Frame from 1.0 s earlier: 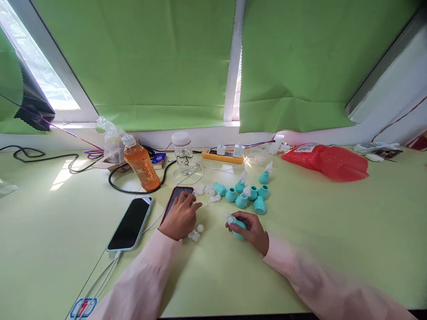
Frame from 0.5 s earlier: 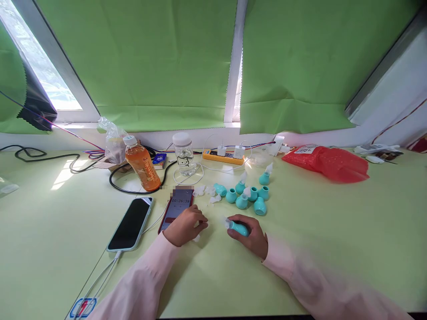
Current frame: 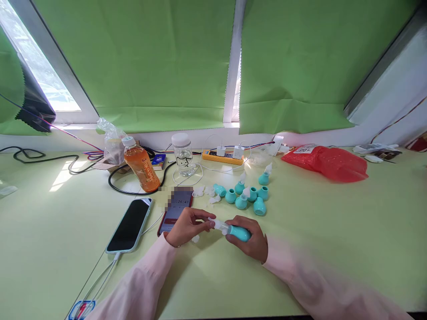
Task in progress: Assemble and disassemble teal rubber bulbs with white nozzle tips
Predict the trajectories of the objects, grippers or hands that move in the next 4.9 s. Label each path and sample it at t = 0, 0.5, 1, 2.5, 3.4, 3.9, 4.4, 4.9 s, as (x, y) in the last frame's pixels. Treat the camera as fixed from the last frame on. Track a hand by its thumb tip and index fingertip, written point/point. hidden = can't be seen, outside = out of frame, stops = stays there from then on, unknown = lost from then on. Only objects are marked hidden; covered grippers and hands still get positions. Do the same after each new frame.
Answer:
teal rubber bulb: (241, 233) (240, 234) (240, 235) (277, 189) stops
white nozzle tip: (215, 224) (216, 224) (216, 228) (283, 177) stops
translucent plastic connector: (195, 238) (195, 238) (195, 238) (195, 238) hidden hidden hidden (222, 220)
left hand: (216, 224)/(217, 219) (219, 227)/(219, 224) (218, 232)/(221, 228) (203, 234)/(212, 226) (209, 221)/(214, 212) (196, 214)/(203, 207) (199, 215)/(201, 219) (216, 222)/(220, 221)
right hand: (227, 236)/(225, 226) (227, 236)/(223, 227) (226, 240)/(221, 232) (277, 183)/(281, 180) (282, 178)/(291, 171) (223, 238)/(215, 222) (222, 228)/(215, 229) (225, 225)/(229, 221)

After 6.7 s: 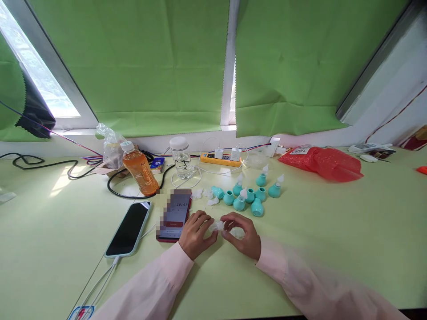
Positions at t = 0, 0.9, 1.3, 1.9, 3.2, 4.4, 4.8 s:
teal rubber bulb: (218, 193) (218, 193) (213, 194) (222, 202) (225, 213) (209, 227) (209, 229)
translucent plastic connector: (218, 226) (206, 212) (199, 208) (201, 210) (211, 217) stops
translucent plastic connector: (237, 234) (237, 234) (237, 234) (237, 234) (237, 234) (238, 229) (228, 214)
left hand: (215, 228)/(216, 223) (206, 217)/(205, 211) (200, 212)/(197, 203) (204, 217)/(201, 204) (210, 223)/(214, 213) (210, 219)/(211, 208) (213, 222)/(215, 211)
right hand: (223, 233)/(220, 221) (224, 214)/(214, 208) (218, 193)/(215, 187) (221, 207)/(218, 195) (226, 212)/(219, 207) (242, 236)/(234, 228) (227, 218)/(221, 216)

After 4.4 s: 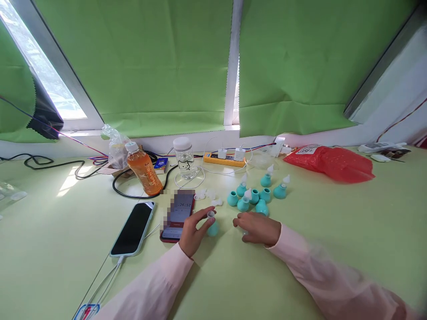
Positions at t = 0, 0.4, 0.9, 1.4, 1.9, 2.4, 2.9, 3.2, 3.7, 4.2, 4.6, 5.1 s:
teal rubber bulb: (213, 228) (212, 230) (206, 228) (208, 230) (198, 223) (199, 223) (204, 229) (204, 229) (206, 232) stops
translucent plastic connector: (211, 215) (213, 217) (212, 221) (217, 223) (204, 215) (204, 215) (212, 219) (212, 221) (214, 224) (213, 225) (215, 228) hidden
translucent plastic connector: (243, 231) (232, 215) (229, 210) (226, 217) (220, 212) stops
white nozzle tip: (217, 203) (217, 203) (217, 203) (217, 203) (217, 203) (213, 204) (217, 213) (216, 216) (217, 220) (217, 221) (218, 225) (218, 231)
left hand: (214, 220)/(215, 208) (217, 223)/(219, 212) (217, 224)/(214, 219) (219, 229)/(218, 219) (207, 217)/(205, 211) (209, 218)/(207, 211) (215, 223)/(213, 215) (217, 225)/(215, 216) (218, 228)/(218, 217) (218, 229)/(216, 221) (220, 232)/(220, 223) (224, 236)/(221, 227)
right hand: (247, 238)/(238, 230) (231, 219)/(225, 217) (228, 218)/(225, 208) (226, 222)/(222, 214) (222, 217)/(222, 218) (223, 204)/(217, 205) (221, 212)/(219, 212) (222, 217)/(219, 217) (222, 223)/(218, 222) (221, 225)/(217, 223) (222, 232)/(220, 230) (224, 233)/(229, 234)

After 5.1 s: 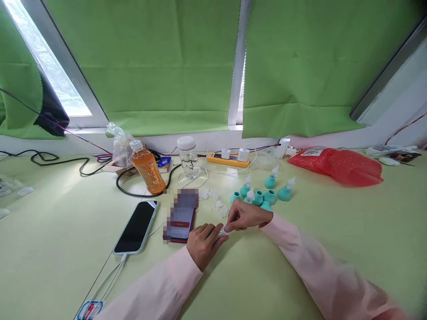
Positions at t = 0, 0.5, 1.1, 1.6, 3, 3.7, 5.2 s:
teal rubber bulb: (210, 235) (210, 234) (208, 233) (206, 232) (223, 183) stops
translucent plastic connector: hidden hidden hidden (215, 227) (224, 176) stops
white nozzle tip: (222, 232) (220, 224) (217, 225) (217, 224) (225, 171) stops
left hand: (227, 237)/(224, 228) (221, 229)/(219, 219) (219, 229)/(217, 223) (221, 228)/(218, 222) (210, 223)/(213, 214) (224, 239)/(227, 220) (220, 235)/(223, 230)
right hand: (227, 234)/(233, 235) (218, 222)/(227, 227) (214, 221)/(222, 229) (214, 224)/(218, 227) (222, 177)/(224, 173) (226, 178)/(223, 165) (239, 192)/(236, 192)

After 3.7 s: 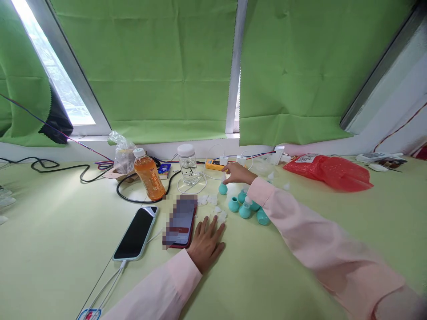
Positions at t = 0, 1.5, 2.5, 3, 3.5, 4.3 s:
translucent plastic connector: (222, 217) (222, 217) (222, 217) (222, 217) (225, 233) (226, 231)
left hand: (222, 244)/(226, 225) (219, 240)/(222, 235) (221, 242)/(225, 237) (218, 239)/(222, 226) (217, 238)/(224, 234) (218, 235)/(224, 235)
right hand: (224, 183)/(222, 172) (236, 196)/(234, 197) (220, 216)/(216, 216) (222, 222)/(218, 222) (226, 228)/(225, 224) (227, 231)/(225, 227)

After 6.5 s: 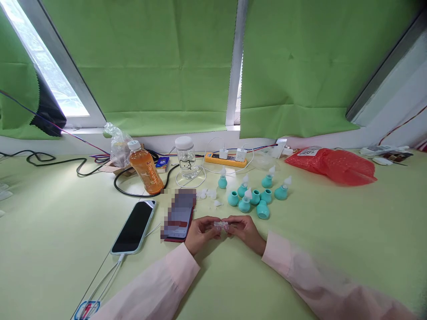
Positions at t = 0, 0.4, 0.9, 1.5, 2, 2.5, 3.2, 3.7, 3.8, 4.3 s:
translucent plastic connector: (222, 227) (220, 228) (218, 222) (212, 217) (206, 213) (213, 220) (217, 225) (217, 229) (217, 229) (218, 232)
teal rubber bulb: (233, 198) (233, 198) hidden hidden (224, 230) (230, 223) (229, 229) (230, 231) (231, 232) (232, 237)
left hand: (223, 229)/(222, 222) (224, 231)/(221, 227) (220, 228)/(213, 225) (214, 219)/(211, 206) (210, 216)/(205, 209) (214, 219)/(212, 216) (221, 228)/(219, 224) (223, 233)/(221, 227) (222, 234)/(221, 228) (225, 240)/(225, 233)
right hand: (225, 229)/(221, 224) (223, 231)/(219, 227) (226, 203)/(222, 193) (234, 201)/(226, 199) (226, 240)/(215, 217) (226, 226)/(222, 219) (227, 230)/(223, 229) (227, 240)/(227, 239) (227, 243)/(227, 240) (230, 254)/(225, 246)

